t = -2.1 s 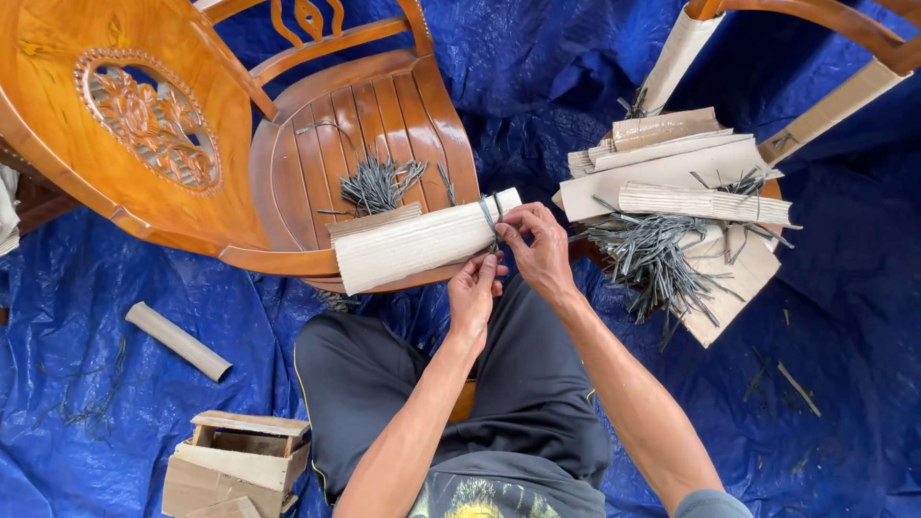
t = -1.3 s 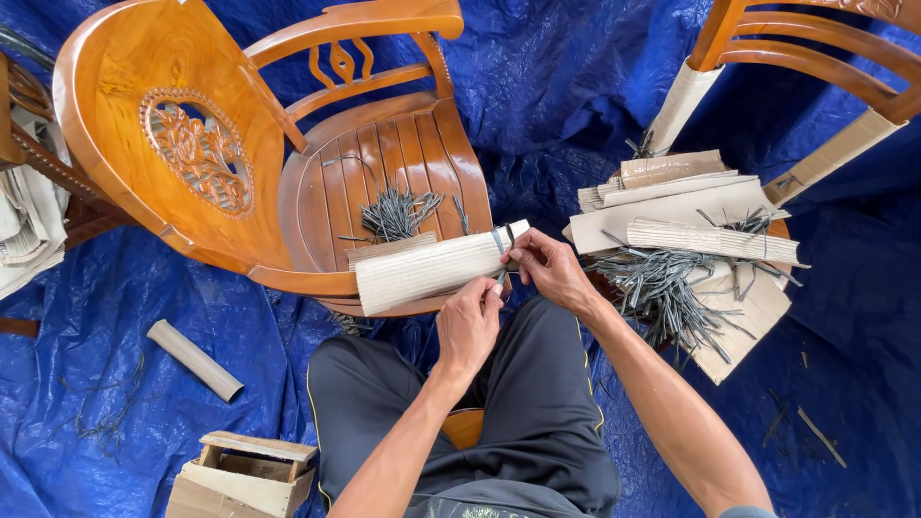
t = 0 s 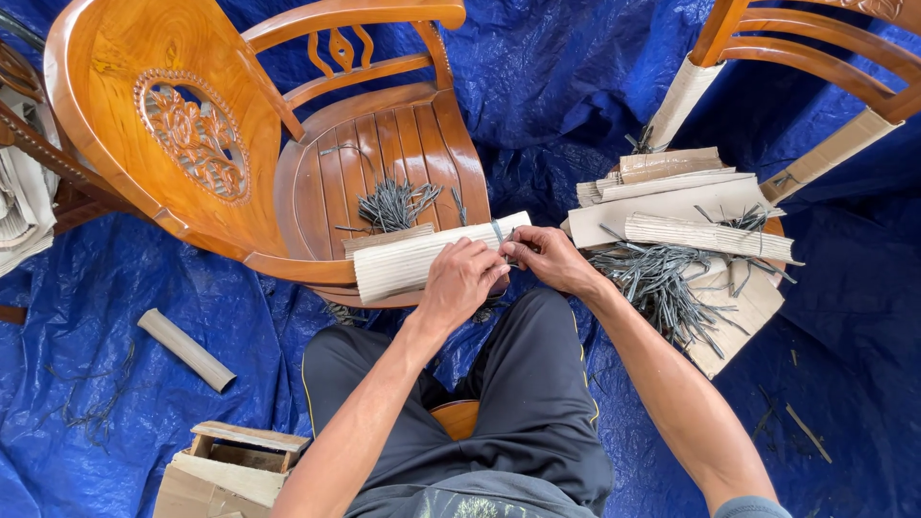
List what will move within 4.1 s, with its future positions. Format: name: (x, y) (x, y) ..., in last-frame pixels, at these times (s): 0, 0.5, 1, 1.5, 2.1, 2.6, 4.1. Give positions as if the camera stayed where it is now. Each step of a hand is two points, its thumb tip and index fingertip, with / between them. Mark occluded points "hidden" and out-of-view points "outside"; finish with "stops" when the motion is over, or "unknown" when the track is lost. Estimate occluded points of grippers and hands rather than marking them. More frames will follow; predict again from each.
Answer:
dark grey plastic tie string: (501, 242) (502, 258) (505, 261) stops
left hand: (504, 267)/(497, 263) (504, 257)/(507, 238) (510, 262)/(508, 242) (504, 264)/(502, 244) (505, 264)/(502, 246) (503, 260)/(509, 251) (504, 260)/(497, 255)
right hand: (506, 245)/(508, 257) (507, 252)/(513, 264) (510, 257)/(510, 263) (516, 265)/(509, 254) stops

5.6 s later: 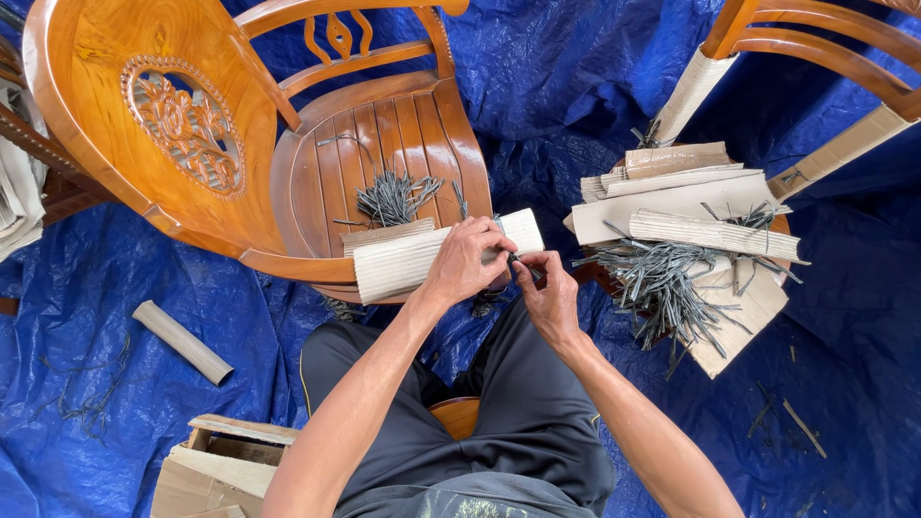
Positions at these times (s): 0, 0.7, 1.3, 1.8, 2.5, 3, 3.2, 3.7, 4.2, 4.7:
left hand: (507, 254)/(510, 251) (506, 255)/(506, 249) (506, 256)/(512, 245) (506, 255)/(510, 246) (509, 260)/(506, 251) (508, 261)/(503, 252) (507, 260)/(503, 254) (502, 260)/(508, 249) (473, 219)/(479, 207) (442, 222)/(445, 215)
right hand: (514, 264)/(527, 259) (516, 260)/(523, 261) (514, 259)/(518, 253) (510, 254)/(518, 253) (517, 251)/(527, 252) (519, 249)/(529, 255) (521, 248)/(532, 256) (519, 260)/(527, 258) (501, 307)/(502, 306) (506, 310)/(508, 308)

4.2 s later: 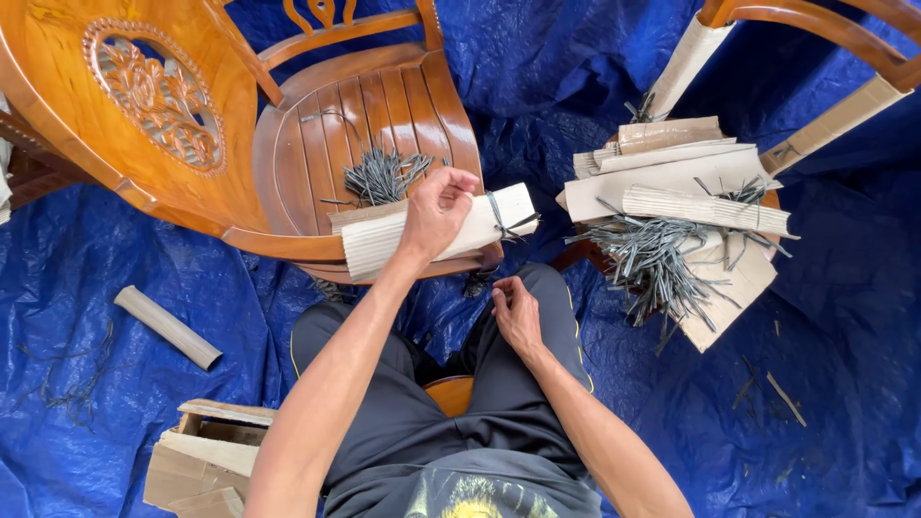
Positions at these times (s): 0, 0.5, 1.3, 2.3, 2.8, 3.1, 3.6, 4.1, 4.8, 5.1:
dark grey plastic tie string: (340, 115) (340, 115) (340, 115) (340, 115) (333, 128) (344, 132) (408, 204) (422, 195) (429, 190) (432, 192)
left hand: (467, 194)/(473, 182) (436, 198)/(438, 190) (306, 192)/(304, 196) (302, 206)/(298, 210) (313, 209)/(309, 213) (315, 208)/(311, 212) (317, 198)/(313, 203) (406, 222)/(392, 200) (460, 256)/(431, 206) (455, 250)/(429, 203)
right hand: (496, 285)/(497, 284) (501, 288)/(503, 286) (492, 136)/(493, 138) (407, 176)/(404, 173) (364, 188)/(370, 188) (369, 151)/(364, 142) (422, 190)/(418, 187) (440, 188)/(437, 185) (451, 188)/(449, 183) (442, 186)/(442, 179)

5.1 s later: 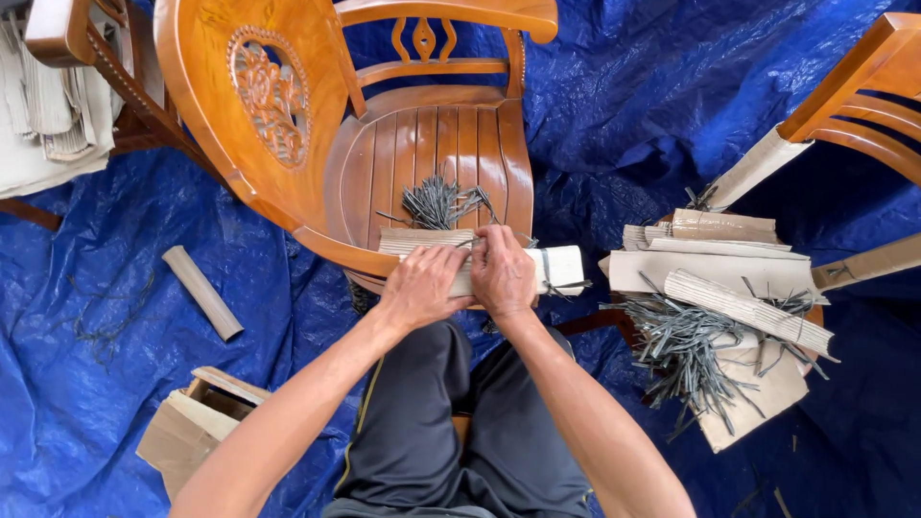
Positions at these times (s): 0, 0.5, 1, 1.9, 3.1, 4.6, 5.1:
dark grey plastic tie string: (469, 243) (460, 243) (449, 258) (453, 258) (465, 264) (493, 246) (477, 294)
left hand: (475, 299)/(463, 250) (463, 300)/(451, 252) (461, 298)/(447, 248) (461, 297)/(447, 249) (466, 297)/(448, 247) (496, 286)/(493, 236) (493, 238)/(476, 227)
right hand: (479, 238)/(480, 232) (467, 242)/(468, 236) (468, 240)/(471, 236) (470, 238)/(471, 234) (489, 254)/(485, 249) (476, 344)/(466, 339) (476, 272)/(474, 280)

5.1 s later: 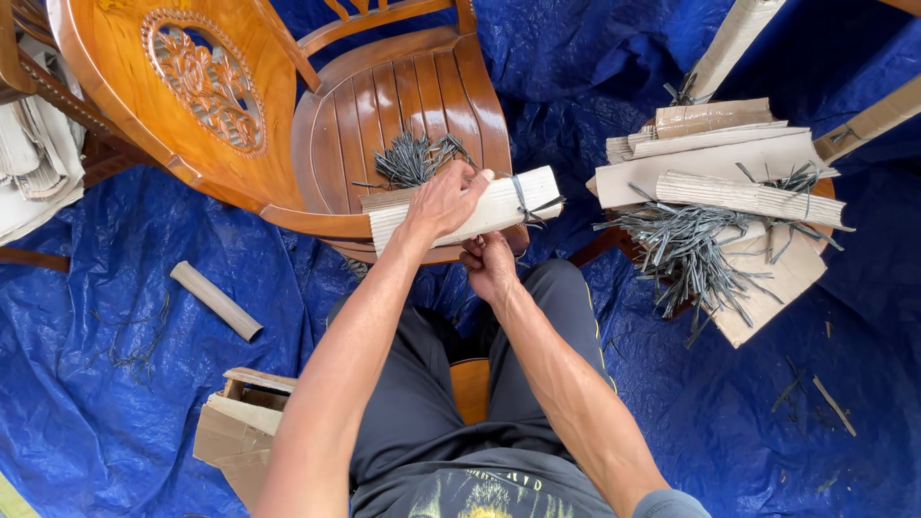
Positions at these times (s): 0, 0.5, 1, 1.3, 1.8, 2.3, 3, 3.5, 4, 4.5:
dark grey plastic tie string: (481, 240) (478, 180) (493, 238) (500, 234) (499, 211) (492, 206) (487, 198) (497, 228) stops
left hand: (487, 181)/(470, 176) (478, 183)/(474, 163) (485, 175)/(485, 171) (486, 175)/(482, 171) (485, 174)/(480, 169) (490, 207)/(493, 197) (480, 201)/(484, 193) (495, 202)/(486, 205) (494, 198)/(487, 199) (484, 179)/(481, 185)
right hand: (481, 225)/(481, 233) (478, 226)/(485, 240) (501, 246)/(494, 250) (522, 244)/(511, 233) (502, 196)/(500, 192) (495, 199)/(492, 189) (493, 205)/(489, 196) (501, 229)/(505, 222) (502, 239)/(506, 236) (501, 262)/(503, 263)

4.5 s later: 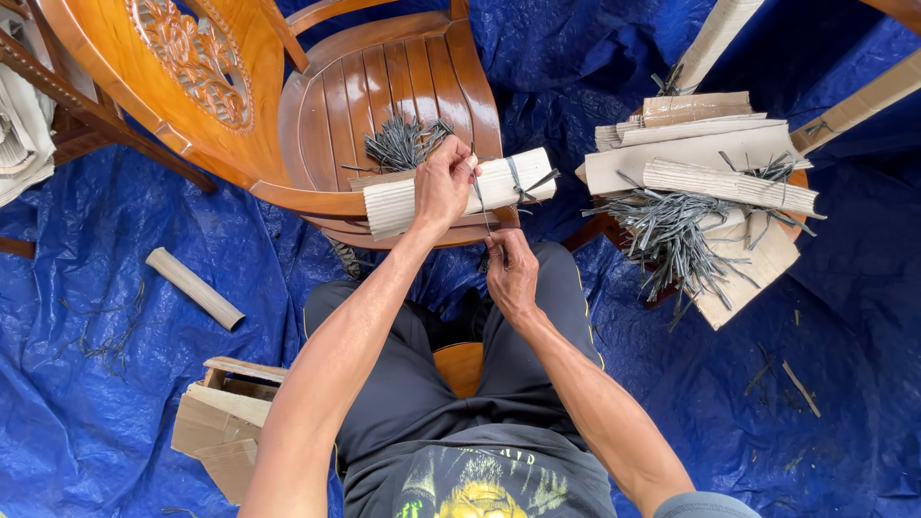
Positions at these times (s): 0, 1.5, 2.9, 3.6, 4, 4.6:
left hand: (475, 156)/(472, 163) (471, 202)/(473, 187) (476, 205)/(475, 200) (477, 206)/(473, 199) (462, 194)/(455, 167) (474, 217)/(470, 208)
right hand: (491, 239)/(494, 240) (482, 193)/(482, 197) (487, 197)/(491, 199) (483, 205)/(487, 200) (485, 207)/(482, 211) (483, 207)/(478, 217)

